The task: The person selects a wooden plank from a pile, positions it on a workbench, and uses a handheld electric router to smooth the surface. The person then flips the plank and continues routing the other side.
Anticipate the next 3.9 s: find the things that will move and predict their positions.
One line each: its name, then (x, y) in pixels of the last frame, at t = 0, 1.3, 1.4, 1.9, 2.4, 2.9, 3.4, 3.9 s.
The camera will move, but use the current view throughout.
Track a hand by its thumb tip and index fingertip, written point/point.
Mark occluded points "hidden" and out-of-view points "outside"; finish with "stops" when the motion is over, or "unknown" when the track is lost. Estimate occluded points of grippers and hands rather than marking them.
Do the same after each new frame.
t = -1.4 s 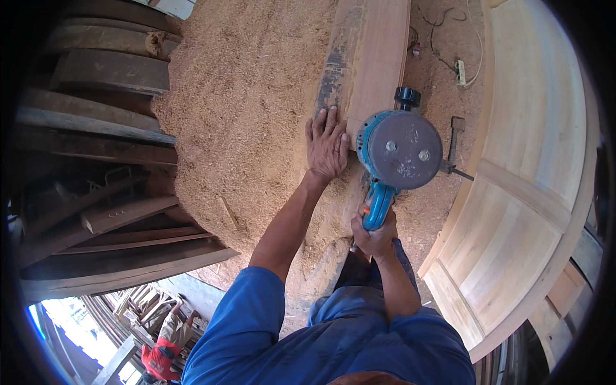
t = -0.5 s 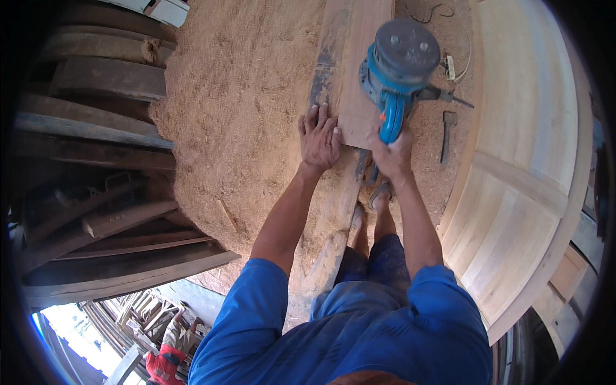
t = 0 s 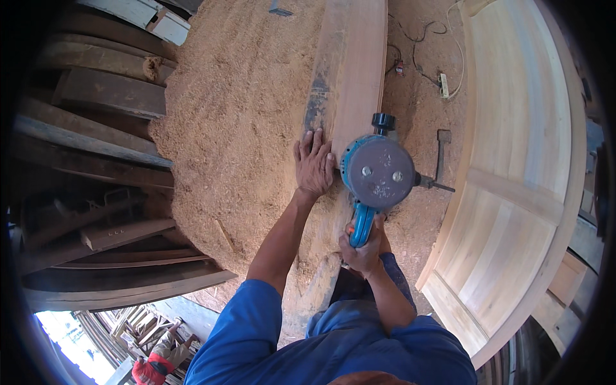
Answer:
blue electric router: (375, 175) outside outside outside outside outside outside outside
long mortised wooden plank: (360, 77) (357, 39) (358, 31) (362, 10) (361, 7) outside outside outside
left hand: (331, 155)/(328, 141) (359, 72)/(336, 65) (363, 73)/(336, 61) (372, 88)/(350, 66) (399, 143)/(394, 146) outside stops
right hand: (344, 233)/(353, 225) (371, 37)/(374, 26) (371, 28)/(374, 17) (372, 8)/(375, 0) (376, 1)/outside outside outside outside

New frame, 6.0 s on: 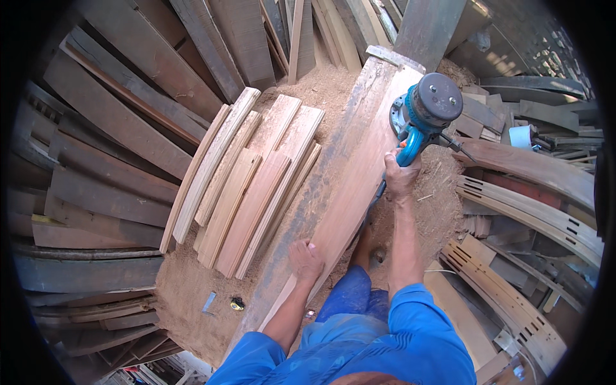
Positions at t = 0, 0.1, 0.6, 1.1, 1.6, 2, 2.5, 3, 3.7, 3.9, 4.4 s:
blue electric router: (425, 112) (429, 105) (451, 54) (449, 152) (434, 174) (428, 192) (435, 188) (442, 189) hidden hidden hidden
long mortised wooden plank: (345, 202) (346, 200) (353, 193) (344, 192) (331, 194) (331, 191) (336, 201) (317, 209) (279, 286) (278, 278) (272, 285)
left hand: (315, 242)/(309, 237) (314, 247)/(308, 242) (312, 250)/(306, 245) (328, 250)/(307, 231) (332, 249)/(315, 217) (331, 249)/(315, 216) (337, 244)/(323, 210) (328, 220)/(319, 186) (304, 262)/(295, 254) (298, 264)/(290, 259) (301, 257)/(291, 256)
right hand: (388, 154)/(400, 143) (393, 148)/(404, 139) (440, 81)/(445, 74) (450, 153)/(450, 157) (438, 180)/(438, 179) (429, 214)/(426, 217) (436, 198)/(435, 194) (393, 149)/(402, 132) (359, 109)/(389, 100) (364, 120)/(370, 111) (365, 127)/(367, 116)

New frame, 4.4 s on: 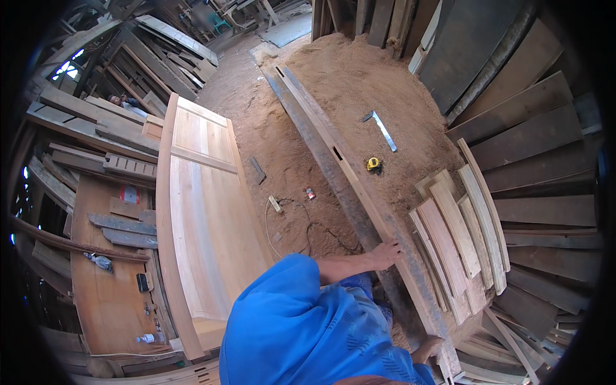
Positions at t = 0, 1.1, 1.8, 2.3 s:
long mortised wooden plank: (373, 207) (355, 176) (326, 174) (282, 125)
left hand: (393, 262)/(398, 256) (344, 238)/(344, 242) (328, 179)/(341, 186) (255, 132)/(281, 122)
right hand: (430, 338)/(434, 342) (398, 271)/(407, 262) (362, 288)/(377, 274) (344, 260)/(349, 246)

